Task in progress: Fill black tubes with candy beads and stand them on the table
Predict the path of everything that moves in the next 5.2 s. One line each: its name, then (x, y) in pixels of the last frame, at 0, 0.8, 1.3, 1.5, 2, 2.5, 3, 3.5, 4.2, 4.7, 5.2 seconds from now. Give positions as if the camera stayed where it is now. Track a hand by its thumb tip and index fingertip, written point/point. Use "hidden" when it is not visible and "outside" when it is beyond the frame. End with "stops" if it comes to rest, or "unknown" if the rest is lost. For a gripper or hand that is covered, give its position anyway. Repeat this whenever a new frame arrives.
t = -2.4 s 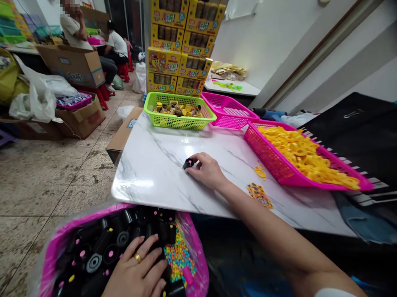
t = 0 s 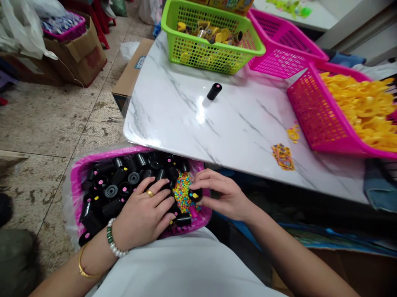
black tube with pink dot: (214, 92) (214, 92) (210, 77) (212, 75) stops
black tube with yellow dot: (195, 195) (219, 97) (217, 80) (221, 77) stops
black tube with pink dot: hidden hidden hidden hidden hidden hidden hidden (183, 197) (191, 198) (189, 194) (191, 191)
left hand: (175, 213)/(176, 202) (170, 199)/(173, 198) unknown
right hand: (198, 198)/(191, 189) (206, 97)/(217, 79) (214, 81)/(217, 60) (224, 109)/(222, 99) (174, 177)/(176, 170) (187, 199)/(179, 189) (188, 193)/(178, 184) (188, 196)/(178, 194) (192, 200)/(184, 197) (192, 192)/(184, 188) (193, 194)/(184, 189)

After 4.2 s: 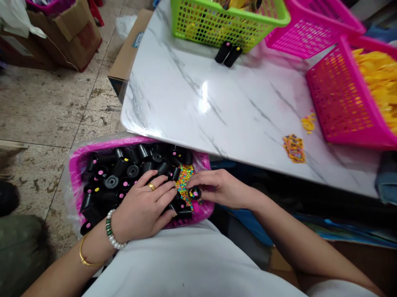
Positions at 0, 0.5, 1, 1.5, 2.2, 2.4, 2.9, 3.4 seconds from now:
black tube with pink dot: (195, 193) (192, 188) (196, 186) (189, 191) (246, 80) (229, 66) (222, 54) (222, 54)
left hand: (174, 209)/(179, 192) (174, 209)/(179, 192) (175, 208)/(179, 191) (175, 209)/(179, 191) (175, 195)/(179, 190) (178, 210)/(180, 190) (173, 211)/(173, 196) (173, 212)/(170, 201)
right hand: (195, 193)/(187, 190) (195, 185)/(186, 181) (196, 187)/(186, 182) (189, 191)/(182, 190) (234, 90)/(236, 86) (229, 80)/(235, 66) (175, 199)/(172, 187) (184, 190)/(181, 189)

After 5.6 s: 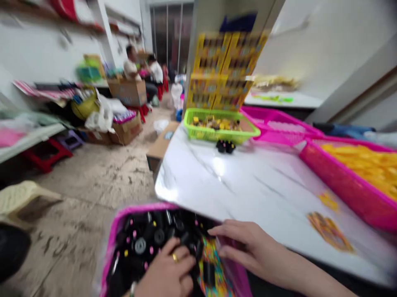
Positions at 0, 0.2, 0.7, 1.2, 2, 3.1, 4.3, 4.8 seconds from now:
black tube with pink dot: hidden hidden hidden (210, 256) (227, 205) (232, 223) (239, 146) (239, 146)
left hand: outside outside outside/(191, 293) outside/(191, 292) outside/(195, 282) outside/(196, 290) outside/(194, 283) unknown
right hand: (221, 246)/(209, 236) (224, 259)/(214, 257) (204, 260)/(201, 256) (216, 262)/(204, 255) (229, 210)/(225, 202) (230, 231)/(230, 218) (245, 170)/(247, 168) unknown

